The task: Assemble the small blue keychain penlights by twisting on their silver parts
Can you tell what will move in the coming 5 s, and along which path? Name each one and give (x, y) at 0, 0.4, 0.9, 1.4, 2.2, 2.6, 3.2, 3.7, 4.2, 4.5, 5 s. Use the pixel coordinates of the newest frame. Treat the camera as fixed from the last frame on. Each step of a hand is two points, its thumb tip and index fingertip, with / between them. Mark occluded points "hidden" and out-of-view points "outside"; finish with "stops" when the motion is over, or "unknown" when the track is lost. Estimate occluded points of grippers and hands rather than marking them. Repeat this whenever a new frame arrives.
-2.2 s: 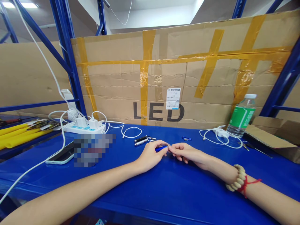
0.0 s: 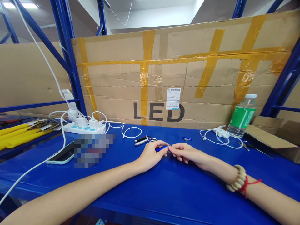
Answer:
right hand: (166, 149)/(173, 156) (166, 148)/(173, 156) (168, 143)/(168, 154) (168, 144)/(168, 154) (167, 145)/(173, 151) (167, 145)/(167, 144) (168, 146)/(168, 145) stops

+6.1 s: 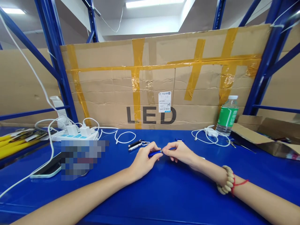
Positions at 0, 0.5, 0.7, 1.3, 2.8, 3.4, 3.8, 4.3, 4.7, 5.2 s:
left hand: (162, 153)/(158, 154) (162, 152)/(161, 156) (162, 155)/(160, 158) (164, 158)/(162, 160) (161, 153)/(164, 156) (158, 149)/(162, 154) (159, 151)/(161, 158) (159, 150)/(163, 153) (159, 150)/(163, 152) (161, 153)/(161, 157)
right hand: (160, 151)/(163, 154) (162, 152)/(168, 155) (163, 153)/(167, 156) (163, 156)/(171, 164) (159, 150)/(167, 160) (161, 149)/(161, 149) (159, 154)/(163, 154) (160, 152)/(162, 152) (160, 151)/(161, 152) (161, 153)/(164, 156)

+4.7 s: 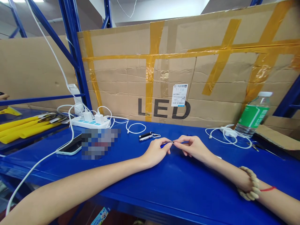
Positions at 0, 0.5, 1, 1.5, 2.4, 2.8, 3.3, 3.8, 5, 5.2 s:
left hand: (172, 143)/(175, 146) (174, 147)/(173, 150) (176, 149)/(173, 150) (177, 155)/(173, 153) (175, 147)/(176, 149) (174, 145)/(177, 146) (174, 147)/(177, 147) (173, 148)/(172, 149) (171, 149)/(173, 149) (172, 149)/(177, 147)
right hand: (173, 144)/(173, 145) (175, 146)/(177, 149) (176, 147)/(176, 149) (174, 153)/(176, 154) (175, 147)/(180, 151) (175, 146)/(180, 149) (175, 147)/(179, 150) (173, 148)/(175, 150) (172, 149)/(176, 153) (172, 150)/(177, 154)

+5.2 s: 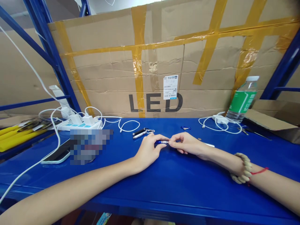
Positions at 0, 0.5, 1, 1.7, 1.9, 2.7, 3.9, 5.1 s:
left hand: (165, 144)/(171, 141) (167, 142)/(172, 139) (167, 139)/(169, 144) (165, 139)/(166, 147) (167, 142)/(168, 150) (171, 147)/(167, 147) (165, 137)/(168, 143) (168, 139)/(170, 141)
right hand: (166, 145)/(171, 148) (167, 143)/(174, 146) (165, 139)/(172, 145) (172, 138)/(167, 139) (173, 138)/(170, 141) (169, 145)/(172, 147) (168, 138)/(167, 136) (170, 139)/(171, 138)

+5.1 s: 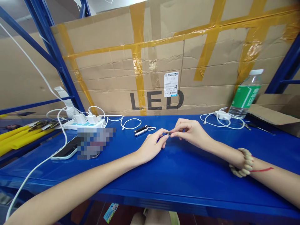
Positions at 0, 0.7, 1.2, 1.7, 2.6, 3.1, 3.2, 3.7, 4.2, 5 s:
left hand: (168, 135)/(171, 137) (168, 140)/(168, 143) (168, 138)/(168, 140) (168, 137)/(173, 137) stops
right hand: (170, 134)/(171, 134) (171, 139)/(173, 140) (167, 135)/(171, 143) (168, 133)/(170, 143) (167, 129)/(170, 146) (167, 129)/(169, 145) (167, 129)/(169, 145) (167, 129)/(169, 145) (168, 129)/(170, 145) (165, 133)/(170, 145)

